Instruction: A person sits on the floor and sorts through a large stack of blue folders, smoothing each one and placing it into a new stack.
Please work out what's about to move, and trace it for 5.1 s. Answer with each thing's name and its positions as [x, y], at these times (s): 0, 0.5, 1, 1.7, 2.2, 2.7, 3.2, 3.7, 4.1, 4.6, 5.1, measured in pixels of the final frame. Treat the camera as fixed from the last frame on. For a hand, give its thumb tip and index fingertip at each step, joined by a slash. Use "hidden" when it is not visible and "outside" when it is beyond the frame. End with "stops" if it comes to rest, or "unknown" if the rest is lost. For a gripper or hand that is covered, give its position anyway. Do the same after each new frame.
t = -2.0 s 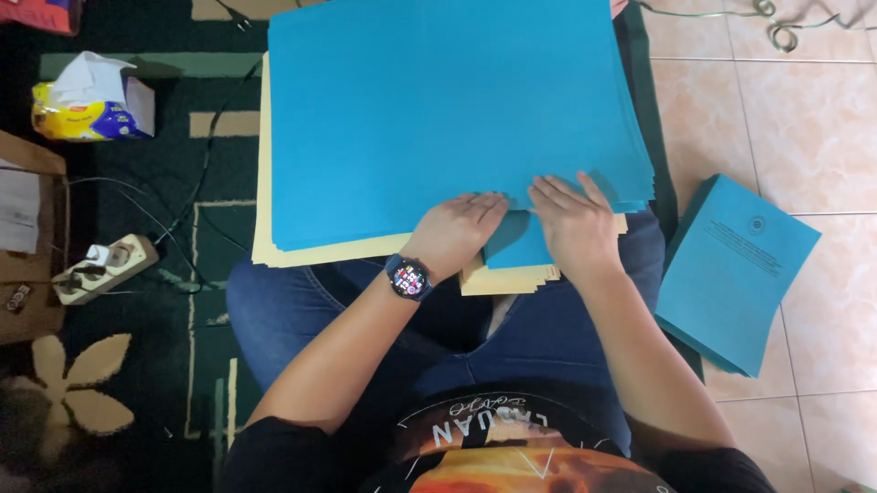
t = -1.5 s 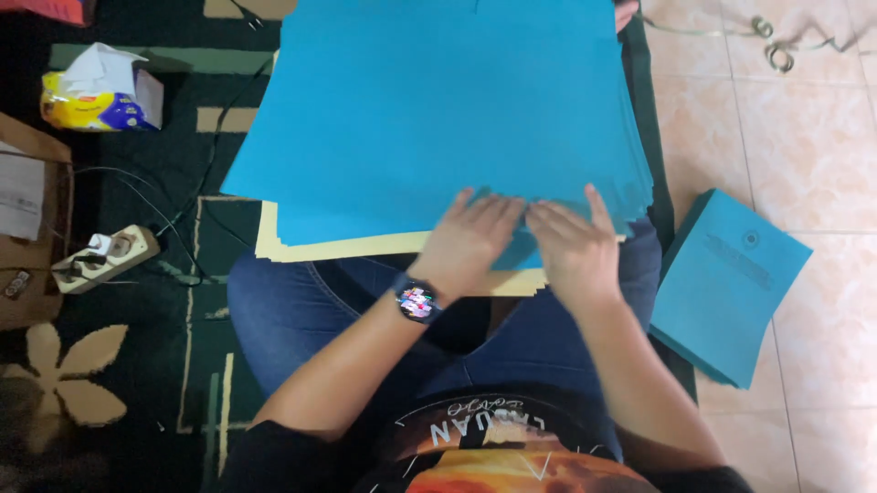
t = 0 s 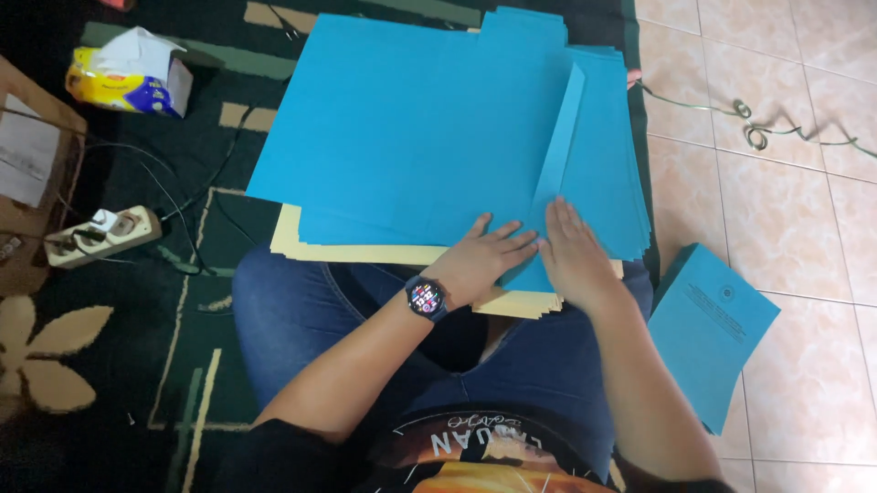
blue paper folder: [422, 126] [418, 127] [445, 156] [517, 157] [509, 177] [512, 181] [506, 176] [502, 183] [515, 175] [775, 247] [804, 341]
left hand: [491, 277]/[537, 242] [493, 289]/[532, 244] [503, 277]/[554, 276] [392, 150]/[383, 105] [489, 180]/[475, 123] [451, 142]/[436, 111] [452, 146]/[435, 110] [447, 153]/[434, 116] [432, 252]/[468, 214] [549, 268]/[573, 248] [728, 349]/[716, 325]
right hand: [544, 238]/[550, 207] [556, 102]/[576, 74] [678, 234]/[676, 206] [605, 168]/[630, 155] [528, 166]/[542, 131] [565, 151]/[594, 117] [561, 196]/[588, 164] [524, 145]/[556, 110] [587, 237]/[608, 211] [652, 296]/[677, 278] [826, 422]/[849, 396]

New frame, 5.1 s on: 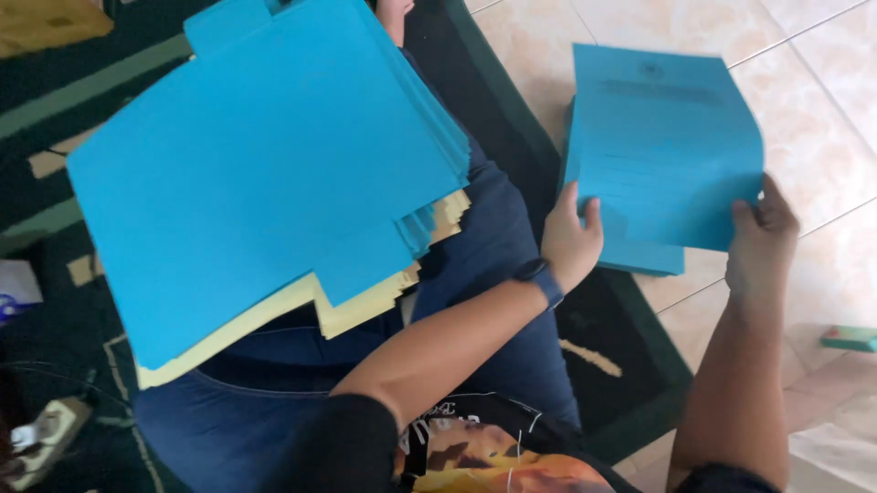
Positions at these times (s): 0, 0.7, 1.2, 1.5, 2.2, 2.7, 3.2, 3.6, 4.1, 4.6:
blue paper folder: [663, 148] [613, 182] [617, 173] [614, 175] [609, 174] [585, 212] stops
blue paper folder: [267, 178] [267, 178] [267, 178] [267, 178] [267, 178] [276, 192] [271, 167] [271, 171] [288, 173] [287, 170]
left hand: [595, 204]/[578, 183] [563, 256]/[556, 226] [557, 248]/[559, 225] [552, 249]/[556, 226] [582, 255]/[569, 217] [370, 316]/[323, 245] [367, 298]/[297, 230] [367, 305]/[297, 236] [341, 270]/[334, 237] [345, 263]/[334, 234]
right hand: [740, 210]/[751, 170] [656, 241]/[678, 223] [639, 265]/[659, 229] [640, 266]/[672, 225] [637, 264]/[688, 218] [410, 287]/[390, 248] [390, 281]/[349, 213] [390, 252]/[368, 224] [358, 293]/[340, 250] [365, 283]/[356, 244]

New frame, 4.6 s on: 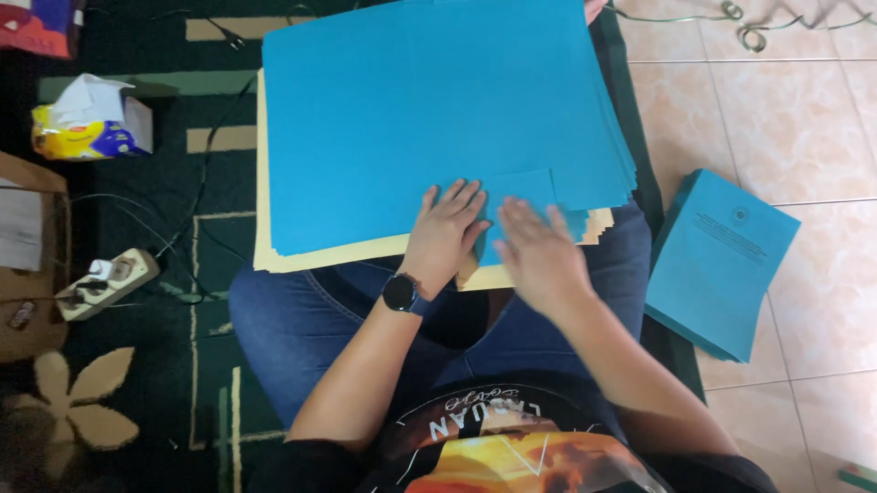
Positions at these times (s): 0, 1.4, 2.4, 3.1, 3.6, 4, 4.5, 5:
blue paper folder: [438, 123] [386, 110] [391, 101] [601, 181] [472, 113] [476, 132] [478, 130] [465, 143]
left hand: [488, 220]/[487, 191] [473, 221]/[513, 185] [467, 223]/[503, 200] [458, 261]/[489, 257] [338, 115]/[336, 97] [387, 130]/[388, 98] [428, 129]/[403, 93] [394, 133]/[362, 105]
right hand: [497, 246]/[501, 209] [509, 219]/[497, 187] [499, 106]/[518, 65] [665, 196]/[700, 153] [582, 105]/[596, 81] [564, 122]/[554, 92] [454, 112]/[443, 71] [526, 124]/[545, 85]

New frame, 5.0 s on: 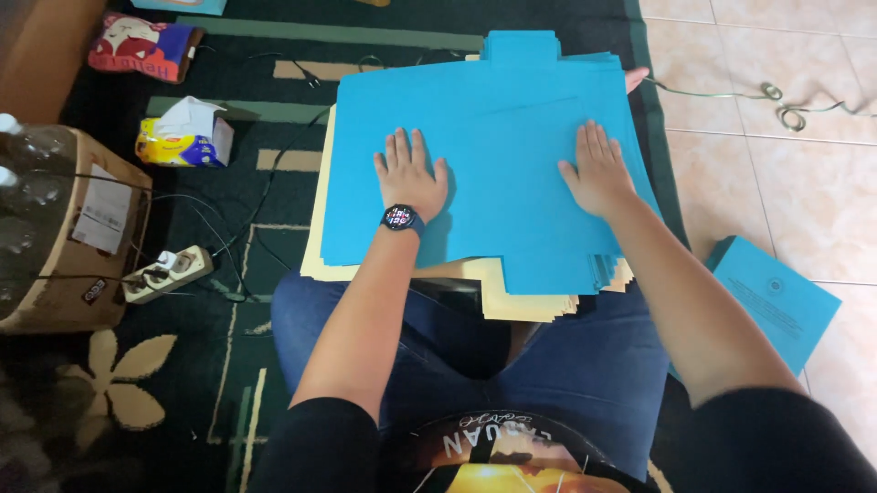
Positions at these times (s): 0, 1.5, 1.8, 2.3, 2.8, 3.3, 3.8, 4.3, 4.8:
blue paper folder: [500, 181] [521, 170] [531, 161] [753, 161] [846, 298] [743, 292] stops
left hand: [441, 160]/[415, 134] [469, 263]/[475, 206] [443, 225]/[474, 209] [601, 216]/[618, 206] [726, 320]/[720, 282] [666, 358]/[659, 308] [652, 340]/[658, 312] [658, 329]/[656, 312] [664, 351]/[661, 314]
right hand: [562, 163]/[582, 130] [575, 218]/[596, 182] [720, 247]/[689, 205] [723, 254]/[742, 227] [871, 393]/outside [768, 367]/[785, 361] [746, 367]/[776, 366] stops

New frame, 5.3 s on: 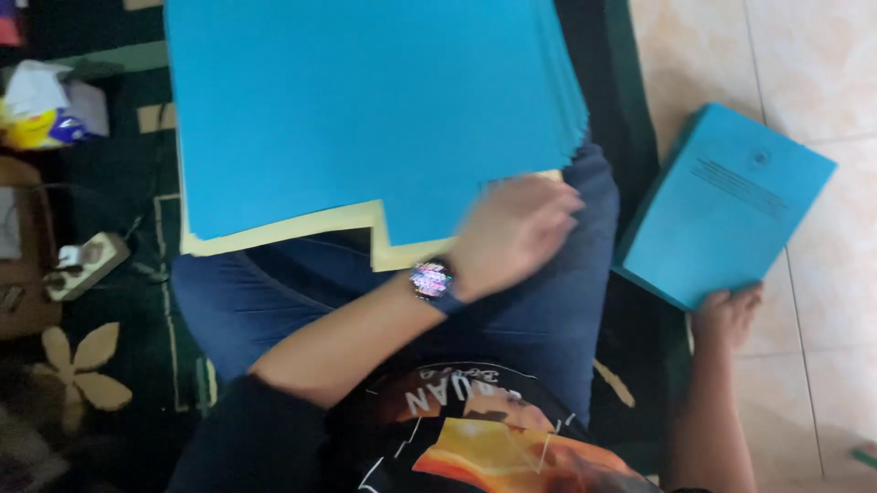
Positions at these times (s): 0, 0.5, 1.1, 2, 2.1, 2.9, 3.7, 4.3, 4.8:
blue paper folder: [726, 208] [647, 247] stops
blue paper folder: [370, 103] [352, 92] [346, 85] [356, 88] [357, 84] [360, 85] [330, 96] [298, 87] [307, 85]
left hand: [566, 222]/[573, 206] [423, 254]/[411, 193] [392, 193]/[374, 145] [390, 208]/[395, 175] [390, 207]/[394, 174] [399, 207]/[400, 182] [370, 208]/[384, 175] [409, 210]/[415, 164] [426, 207]/[433, 171]
right hand: [726, 294]/[761, 288] [507, 218]/[508, 184] [435, 210]/[422, 182] [398, 242]/[394, 194] [407, 237]/[400, 190] [466, 203]/[472, 163] [509, 171]/[581, 97] [433, 203]/[443, 120] [449, 129]/[447, 81]

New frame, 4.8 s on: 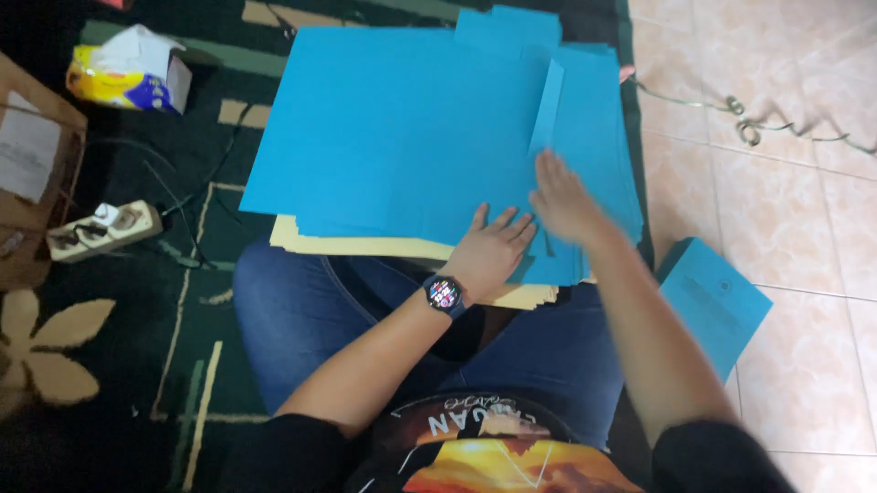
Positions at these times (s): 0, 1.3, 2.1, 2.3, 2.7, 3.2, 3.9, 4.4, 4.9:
blue paper folder: [411, 130] [537, 178] [501, 168] [486, 172] [497, 173] [491, 173] [498, 176] [502, 169] [753, 184]
left hand: [518, 252]/[534, 223] [410, 188]/[420, 174] [413, 147]/[415, 110] [454, 159]/[442, 123] [434, 159]/[422, 122] [444, 158]/[414, 122] [434, 157]/[419, 124] [454, 251]/[457, 208] [606, 240]/[625, 240]
right hand: [536, 195]/[542, 158] [648, 190]/[695, 164] [588, 159]/[599, 140] [531, 154]/[546, 125] [512, 126]/[529, 92] [564, 183]/[581, 150] [549, 150]/[570, 116] [605, 208]/[614, 180] [681, 265]/[707, 230]

